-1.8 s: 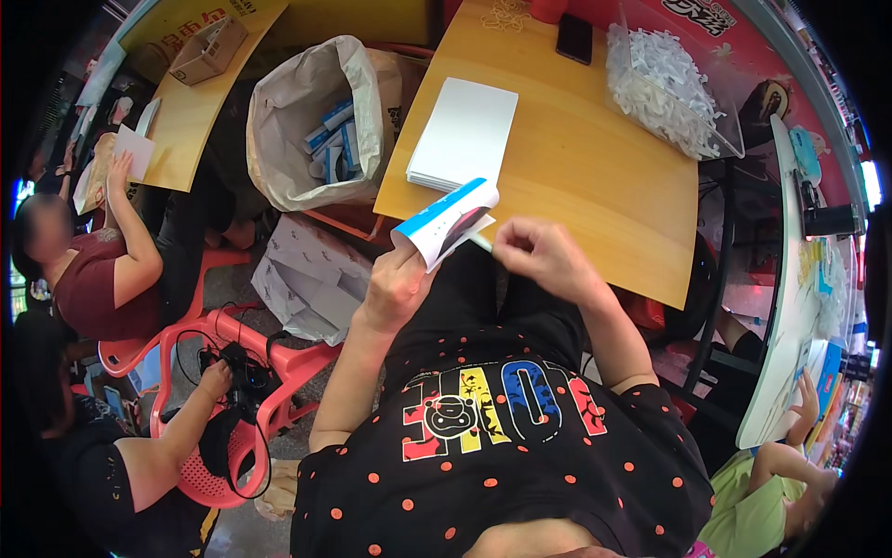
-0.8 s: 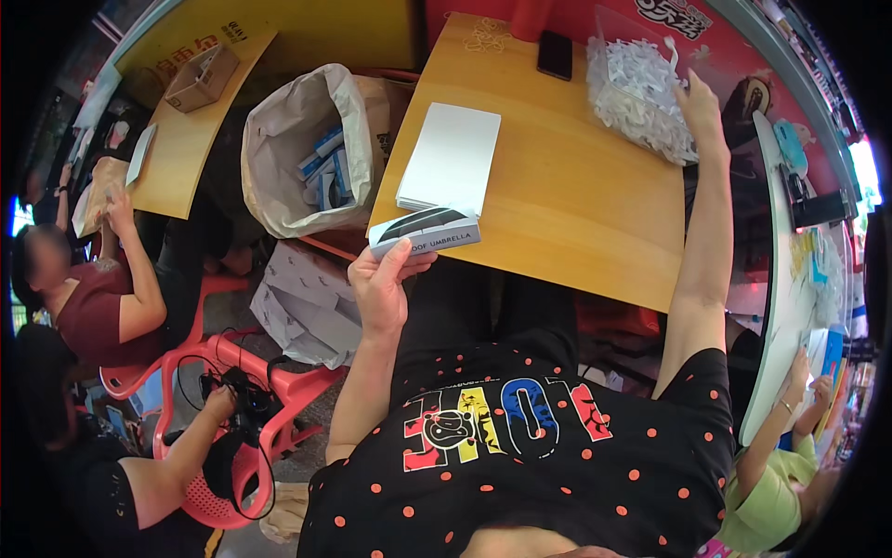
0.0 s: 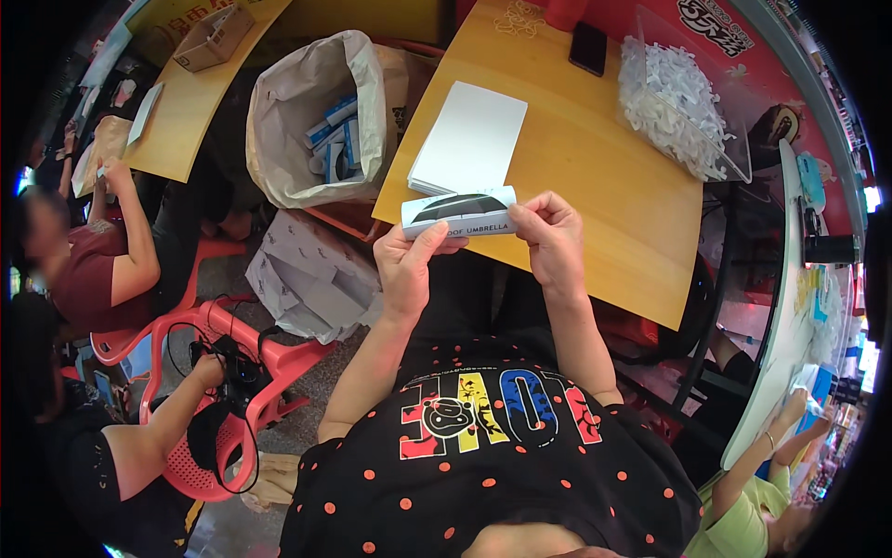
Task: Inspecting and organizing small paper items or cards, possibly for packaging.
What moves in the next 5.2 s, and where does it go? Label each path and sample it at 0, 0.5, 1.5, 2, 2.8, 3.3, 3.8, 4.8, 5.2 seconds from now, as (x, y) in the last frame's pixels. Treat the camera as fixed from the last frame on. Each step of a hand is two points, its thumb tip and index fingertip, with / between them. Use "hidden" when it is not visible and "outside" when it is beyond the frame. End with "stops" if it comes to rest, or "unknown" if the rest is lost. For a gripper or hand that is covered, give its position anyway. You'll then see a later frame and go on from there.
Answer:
printed umbrella paper sleeve: (459, 213) (468, 218) (342, 142) (320, 170) stops
printed umbrella paper sleeve: (470, 135) (470, 135) (470, 135) (468, 141) (453, 253) (465, 241) stops
left hand: (439, 224)/(448, 214) (460, 231)/(460, 219) (307, 208)/(308, 192) (372, 232)/(388, 229) (415, 268)/(443, 270) (428, 276)/(439, 262) (437, 268)/(439, 260) (429, 255)/(434, 256) (427, 253)/(435, 258)
right hand: (514, 210)/(517, 208) (485, 228)/(488, 214) (492, 198)/(498, 178) (496, 205)/(492, 194) (503, 236)/(494, 239) (517, 237)/(516, 238) (508, 236)/(517, 241) (507, 236)/(506, 228) (506, 236)/(505, 230)

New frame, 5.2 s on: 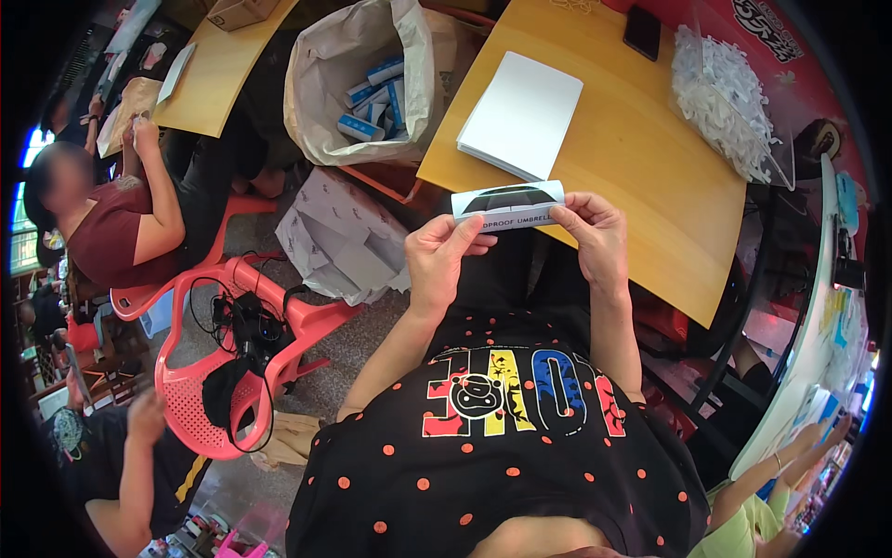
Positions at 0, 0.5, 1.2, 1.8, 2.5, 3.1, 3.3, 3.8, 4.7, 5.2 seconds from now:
left hand: (475, 218)/(481, 224) (472, 210)/(490, 211) (488, 221)/(499, 214) (492, 219)/(502, 213) (493, 217)/(503, 215) (498, 225)/(504, 213) (499, 226)/(502, 213) (502, 224)/(502, 213) (496, 225)/(496, 210) (503, 233)/(503, 217)
right hand: (556, 209)/(556, 202) (553, 211)/(552, 205) (543, 213)/(536, 207) (544, 213)/(540, 208) (543, 215)/(537, 206) (561, 227)/(565, 218) (557, 227)/(562, 224) (551, 224)/(553, 218) (562, 211)/(565, 207) (558, 223)/(555, 222)

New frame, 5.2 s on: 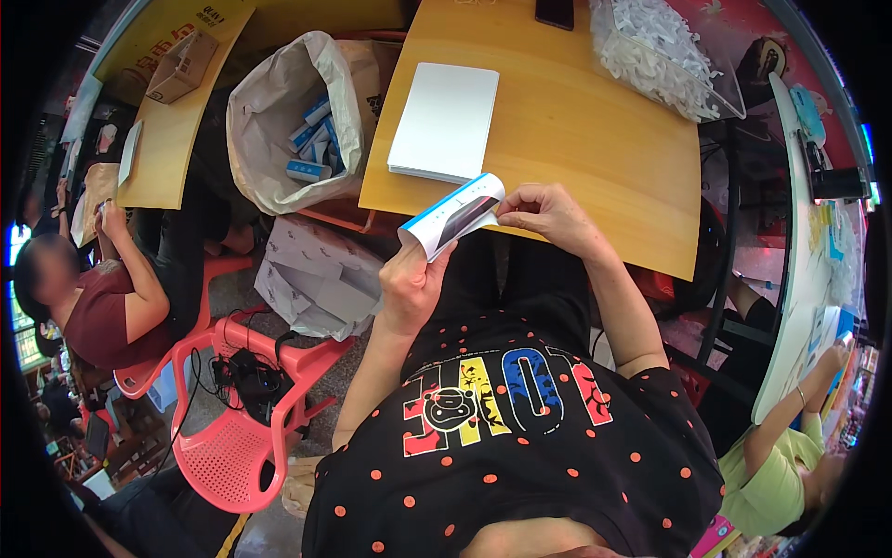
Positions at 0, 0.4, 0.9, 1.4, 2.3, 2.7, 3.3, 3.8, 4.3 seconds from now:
printed umbrella paper sleeve: (452, 216) (448, 219) (447, 219) (451, 224) (450, 217) (459, 216) (434, 201) (436, 197) (442, 198)
white adhesive backing strip: hidden hidden hidden hidden (466, 251) (459, 278) hidden hidden hidden
left hand: (447, 241)/(444, 226) (442, 242)/(439, 227) (446, 246)/(437, 232) (447, 251)/(440, 236) (442, 252)/(442, 231) (446, 252)/(448, 239) (400, 215)/(419, 207) (406, 207)/(422, 200) (417, 211)/(431, 202)
right hand: (503, 217)/(501, 217) (498, 217)/(501, 220) (506, 206)/(504, 208) (501, 219)/(504, 224) (480, 261)/(483, 245) (471, 298)/(476, 293) (694, 27)/(696, 14) (490, 196)/(493, 187) (504, 187)/(505, 176)

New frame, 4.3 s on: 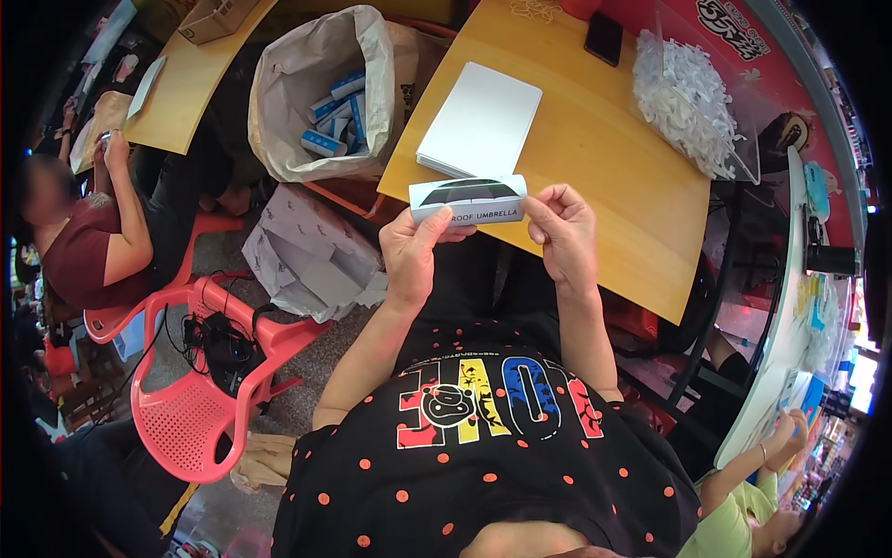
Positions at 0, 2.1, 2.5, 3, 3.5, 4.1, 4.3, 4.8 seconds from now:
printed umbrella paper sleeve: (467, 201) (332, 114) hidden hidden hidden hidden hidden hidden
printed umbrella paper sleeve: (481, 120) (477, 124) (475, 128) (464, 225) (497, 245) (498, 226) (497, 222) (492, 223)
left hand: (443, 208)/(456, 202) (371, 211)/(369, 195) (389, 204)/(405, 203) (434, 229)/(444, 204) (453, 255)/(491, 252) (467, 251)/(481, 237) (469, 245)/(483, 229) (469, 243)/(476, 231)
right hand: (531, 203)/(532, 193) (501, 190)/(497, 172) (505, 192)/(498, 182) (529, 278)/(530, 273) (548, 227)/(541, 225) (549, 226)/(555, 231) (546, 227)/(554, 232) (541, 224)/(540, 217)

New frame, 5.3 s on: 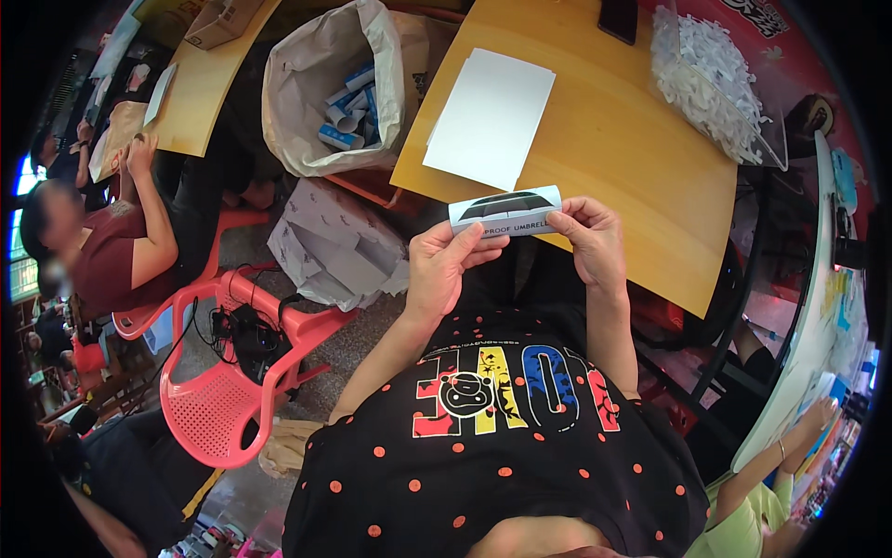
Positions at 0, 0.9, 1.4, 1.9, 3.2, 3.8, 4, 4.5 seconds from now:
white adhesive backing strip: hidden hidden hidden hidden hidden (541, 221) (528, 252) (506, 254)
left hand: (475, 225)/(488, 218) (480, 229)/(491, 219) (487, 232)/(497, 222) (485, 240)/(491, 223) (496, 240)/(496, 223) (493, 248)/(494, 229) (493, 243)/(494, 225) (493, 239)/(497, 220)
right hand: (553, 215)/(554, 211) (542, 223)/(538, 219) (539, 219)/(535, 214) (547, 231)/(547, 222) (560, 209)/(561, 211) (553, 228)/(561, 233) (551, 265)/(556, 263) (513, 273)/(517, 265)

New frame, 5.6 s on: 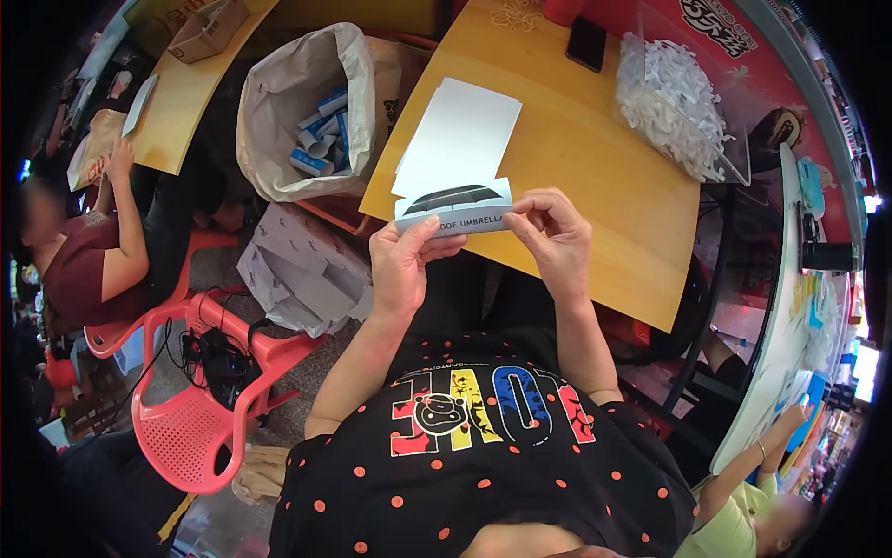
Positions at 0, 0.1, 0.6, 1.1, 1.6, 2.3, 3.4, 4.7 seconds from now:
printed umbrella paper sleeve: (453, 209) (454, 209) (456, 219) (470, 224) (463, 231) (327, 139) hidden hidden
printed umbrella paper sleeve: (459, 135) (459, 135) (459, 135) (459, 135) (459, 135) (459, 135) (427, 231) (457, 227)
left hand: (428, 218)/(443, 213) (432, 220)/(446, 214) (439, 230)/(450, 222) (469, 241)/(465, 224) (427, 235)/(432, 240) (290, 184)/(312, 178) (399, 228)/(402, 197) (422, 253)/(434, 234)
right hand: (512, 219)/(516, 213) (512, 220)/(518, 215) (513, 225)/(514, 217) (485, 232)/(490, 223) (504, 241)/(500, 245) (512, 202)/(508, 193) (487, 281)/(485, 272) (502, 227)/(511, 232)

